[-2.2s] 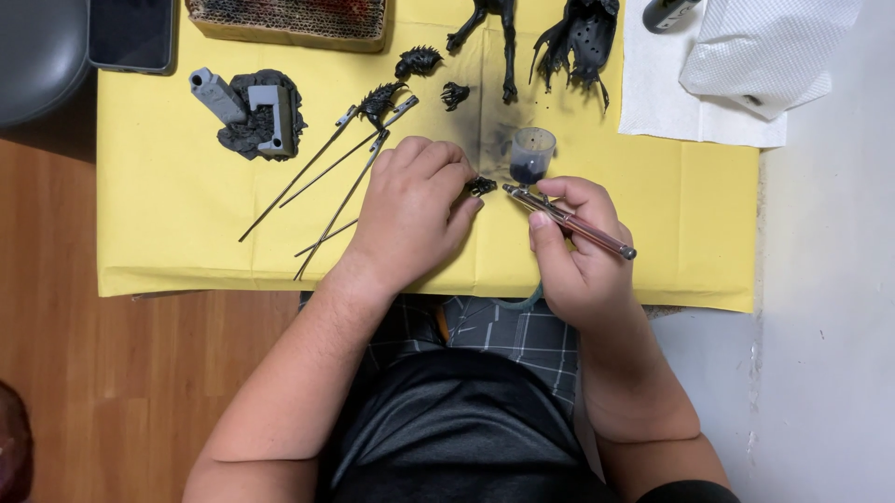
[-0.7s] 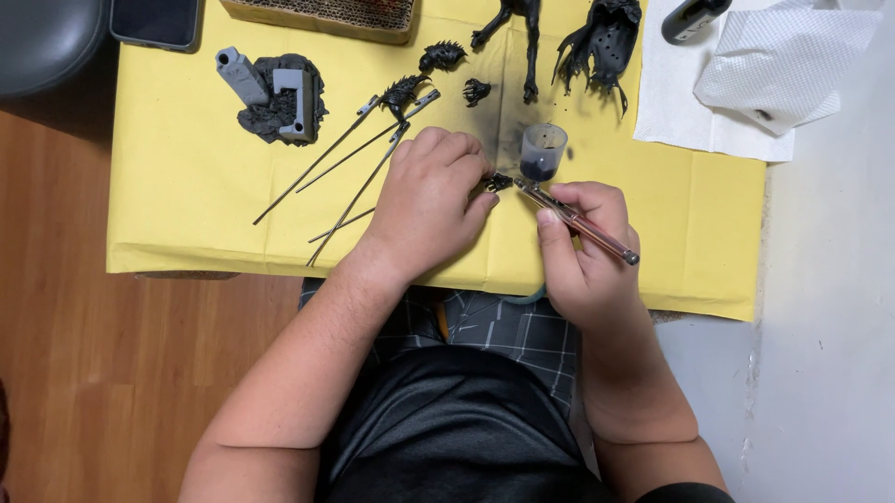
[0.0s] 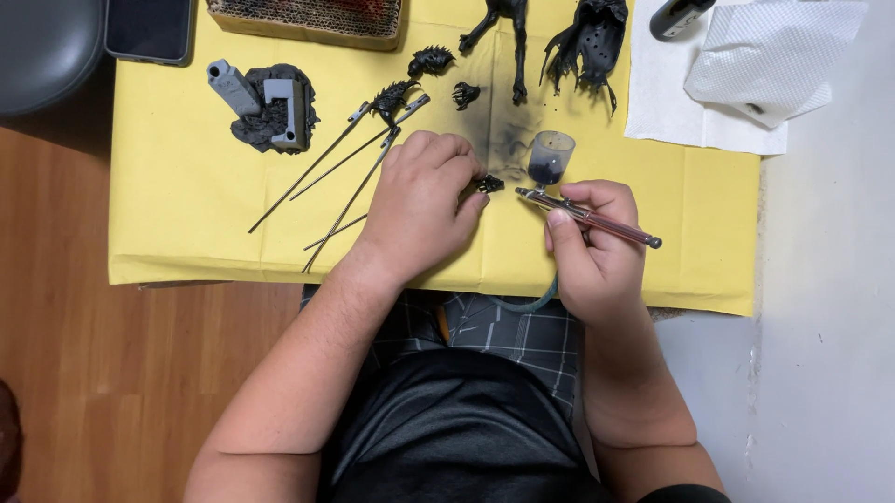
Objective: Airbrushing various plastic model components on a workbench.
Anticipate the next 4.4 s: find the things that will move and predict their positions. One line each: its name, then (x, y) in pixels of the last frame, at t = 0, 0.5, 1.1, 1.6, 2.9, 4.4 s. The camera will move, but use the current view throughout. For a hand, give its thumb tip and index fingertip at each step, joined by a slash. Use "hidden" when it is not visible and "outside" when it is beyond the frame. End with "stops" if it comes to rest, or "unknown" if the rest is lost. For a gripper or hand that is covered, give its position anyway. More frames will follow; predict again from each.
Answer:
airbrush with red handle and paint cup: (578, 212) (602, 202) (592, 203) (595, 201) (573, 199) (570, 203)
right hand: (559, 208)/(561, 188) (588, 199)/(596, 175) (578, 203)/(586, 178) (578, 198)/(584, 174) (557, 199)/(554, 178) (550, 202)/(553, 186)

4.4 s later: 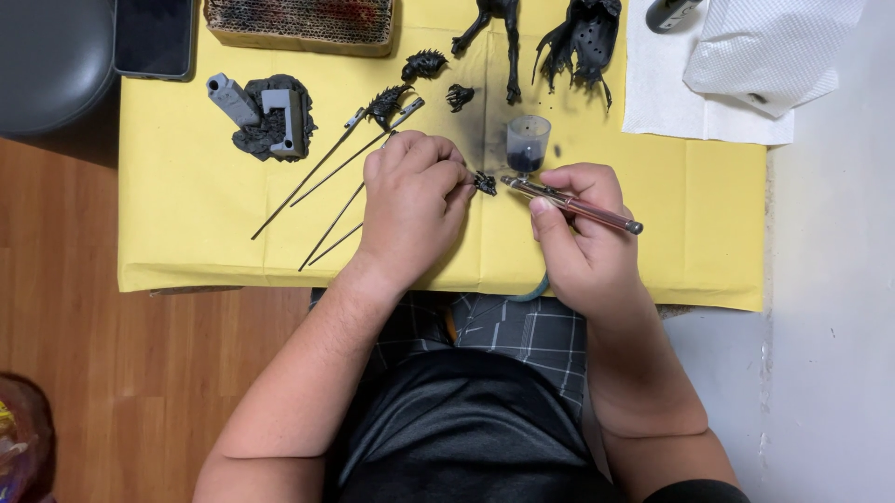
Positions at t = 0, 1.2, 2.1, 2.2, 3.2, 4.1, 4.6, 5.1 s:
airbrush with red handle and paint cup: (562, 200) (606, 214) (636, 202) (640, 201) (635, 202) (619, 202) (621, 203) (635, 205)
small black claw-shaped model part: (484, 183) (496, 163) (520, 193) (521, 189) (521, 184) (523, 177) (529, 180) (537, 179)
left hand: (466, 188)/(463, 186) (476, 170)/(470, 173) (502, 188)/(495, 201) (505, 182)/(495, 195) (502, 202)/(506, 171) (491, 164)/(485, 164) (521, 192)/(509, 177) (523, 181)/(523, 169)
right hand: (541, 199)/(544, 184) (587, 209)/(594, 181) (618, 194)/(624, 165) (621, 193)/(628, 165) (615, 196)/(621, 168) (599, 198)/(604, 174) (602, 199)/(607, 174) (615, 201)/(621, 175)

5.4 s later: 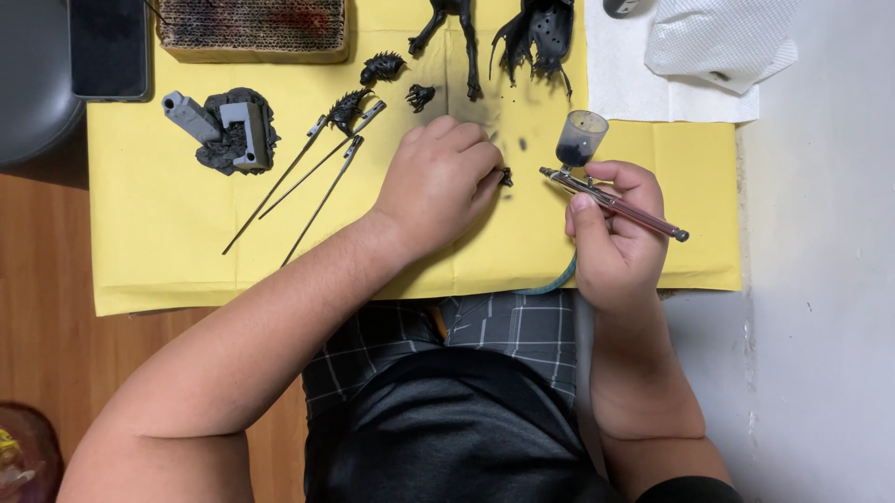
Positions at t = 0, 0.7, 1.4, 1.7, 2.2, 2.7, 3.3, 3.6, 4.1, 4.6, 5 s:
airbrush with red handle and paint cup: (603, 198) (602, 205) (578, 212) (567, 214) (561, 218) (561, 217) (565, 219) (596, 212) (588, 196) (594, 199) (577, 203)
small black claw-shaped model part: (505, 177) (497, 197) (485, 188) (483, 190) (481, 189) (481, 190) (483, 189) (488, 182) (488, 186) (477, 181) (469, 175)
left hand: (491, 168)/(486, 171) (469, 207)/(458, 212) (466, 185)/(462, 189) (460, 185)/(455, 196) (456, 185)/(451, 198) (457, 187)/(451, 200) (464, 183)/(458, 203) (474, 187)/(466, 197) (466, 185)/(461, 204) (456, 185)/(449, 183) (452, 183)/(450, 179)
right hand: (585, 194)/(588, 169) (582, 199)/(586, 175) (560, 207)/(558, 184) (550, 209)/(548, 187) (544, 212)/(544, 198) (544, 212)/(546, 197) (549, 214)/(550, 200) (575, 204)/(577, 177) (563, 194)/(561, 175) (571, 194)/(567, 165) (554, 200)/(554, 179)

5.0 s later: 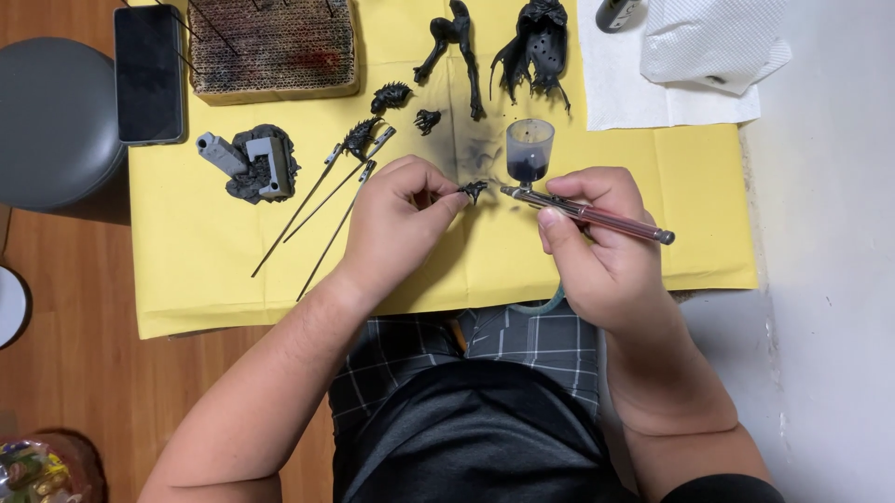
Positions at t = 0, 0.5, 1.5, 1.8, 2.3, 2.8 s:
airbrush with red handle and paint cup: (573, 210) (577, 212) (589, 214) (575, 231) (565, 231) (581, 205)
small black claw-shaped model part: (473, 190) (468, 185) (411, 151) stops
left hand: (457, 199)/(455, 194) (451, 194)/(448, 187) (371, 194)/(365, 194) (365, 242)/(361, 243) (353, 221)/(343, 234) (356, 244)/(335, 260)
right hand: (552, 208)/(550, 188) (557, 205)/(560, 182) (571, 210)/(581, 189) (545, 225)/(541, 232) (548, 224)/(538, 228) (562, 208)/(550, 202)

